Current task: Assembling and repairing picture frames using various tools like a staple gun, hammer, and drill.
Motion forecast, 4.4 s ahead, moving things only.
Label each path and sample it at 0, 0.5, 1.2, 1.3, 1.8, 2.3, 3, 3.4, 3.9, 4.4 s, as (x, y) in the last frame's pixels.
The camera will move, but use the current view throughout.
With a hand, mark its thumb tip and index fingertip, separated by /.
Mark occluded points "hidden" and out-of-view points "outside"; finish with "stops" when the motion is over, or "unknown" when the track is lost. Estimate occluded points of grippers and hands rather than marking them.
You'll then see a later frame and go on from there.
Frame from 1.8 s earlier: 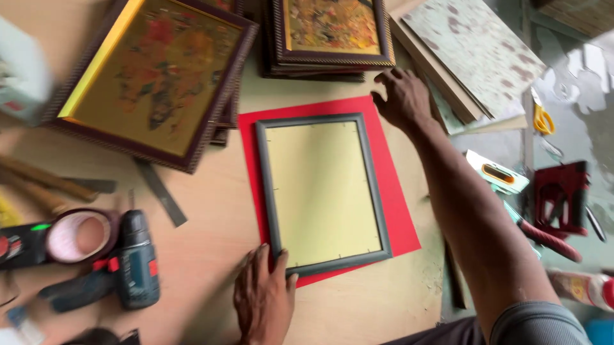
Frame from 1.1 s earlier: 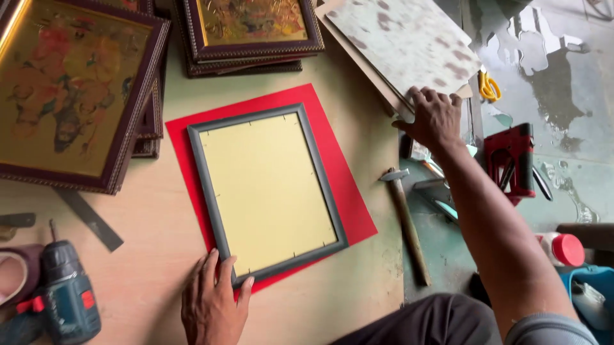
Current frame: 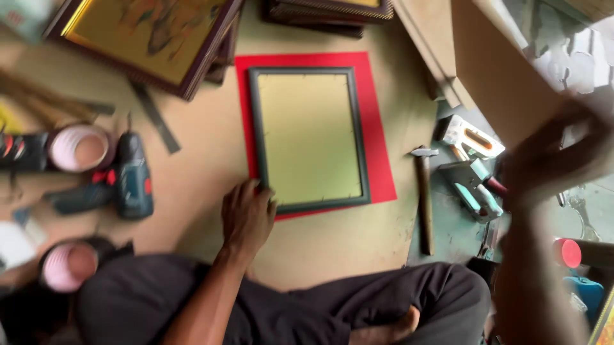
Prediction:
white and brown speckled backing board: (504, 77) (313, 162) (311, 147) (311, 148) (310, 150) (309, 150) (312, 132) (310, 127) (305, 128) (305, 133)
dark grey picture frame with yellow back: (308, 139) (260, 148) (255, 144) (254, 144) hidden hidden hidden hidden hidden hidden
left hand: (273, 204)/(269, 192) (271, 213)/(256, 186) (281, 215)/(259, 185) (280, 216)/(258, 186) (275, 220)/(263, 194) (280, 220)/(264, 194) (259, 139)/(246, 109) stops
right hand: (460, 140)/(453, 130) (330, 227)/(337, 189) (352, 215)/(362, 186) (351, 215)/(360, 187) (353, 215)/(355, 189) (353, 215)/(360, 190) (361, 144)/(362, 127) (360, 140)/(361, 121) (358, 141)/(357, 123) (358, 141)/(357, 124)

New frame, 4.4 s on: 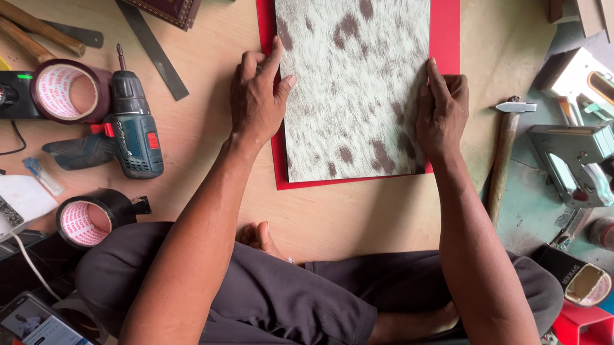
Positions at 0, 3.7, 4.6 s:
white and brown speckled backing board: (355, 81) (331, 74) (378, 57)
left hand: (295, 80)/(277, 39) (358, 178)/(350, 118) (381, 162)/(372, 100)

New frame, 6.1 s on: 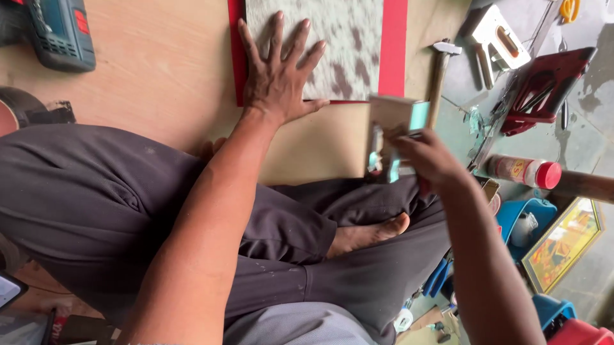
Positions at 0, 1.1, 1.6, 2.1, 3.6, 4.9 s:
white and brown speckled backing board: (319, 34) (322, 49) (328, 30) (326, 41) (329, 33) (326, 37)
steel staple gun with maroon handle: (395, 137) (371, 127) (374, 164) (308, 162) (314, 156) (495, 114)
left hand: (327, 106)/(324, 43) (323, 106)/(318, 42) (271, 112)/(291, 61) (268, 113)/(288, 64) (268, 116)/(287, 70) (255, 119)/(267, 47)
right hand: (400, 136)/(393, 140) (357, 131)/(361, 148) (365, 155)/(359, 171) (302, 153)/(307, 171) (313, 149)/(312, 154) (486, 111)/(502, 117)

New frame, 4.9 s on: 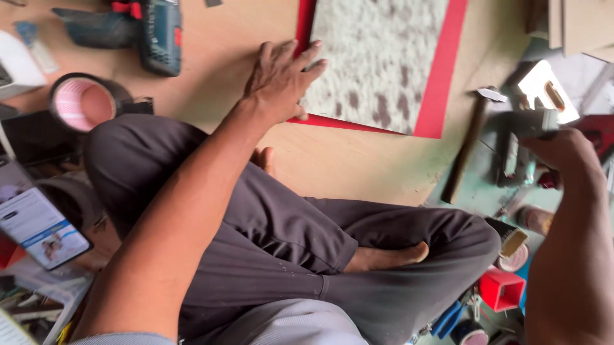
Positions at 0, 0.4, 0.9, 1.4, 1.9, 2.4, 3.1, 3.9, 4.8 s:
white and brown speckled backing board: (372, 56) (371, 57) (378, 40) (376, 49) (373, 57) (376, 63) (375, 74) (375, 58) (358, 60)
steel staple gun with maroon handle: (528, 144) (519, 145) (501, 133) (540, 148) (545, 147) stops
small hammer with wooden handle: (467, 144) (467, 144) (467, 144) (467, 144) (467, 144) (487, 128) (385, 127) (497, 133) (488, 143)
left hand: (301, 118)/(322, 59) (303, 115)/(324, 55) (304, 118)/(326, 58) (307, 119)/(327, 58) (305, 117)/(326, 57) (305, 115)/(327, 56) (304, 113)/(326, 54) (304, 119)/(326, 61) (349, 94)/(356, 31)
right hand: (519, 141)/(536, 150) (520, 139)/(557, 130) (457, 144)/(501, 126) (555, 146)/(560, 130) (535, 137)/(548, 126) (484, 140)/(494, 124) (375, 137)/(375, 114) (488, 125)/(503, 108) (373, 141)/(372, 121)

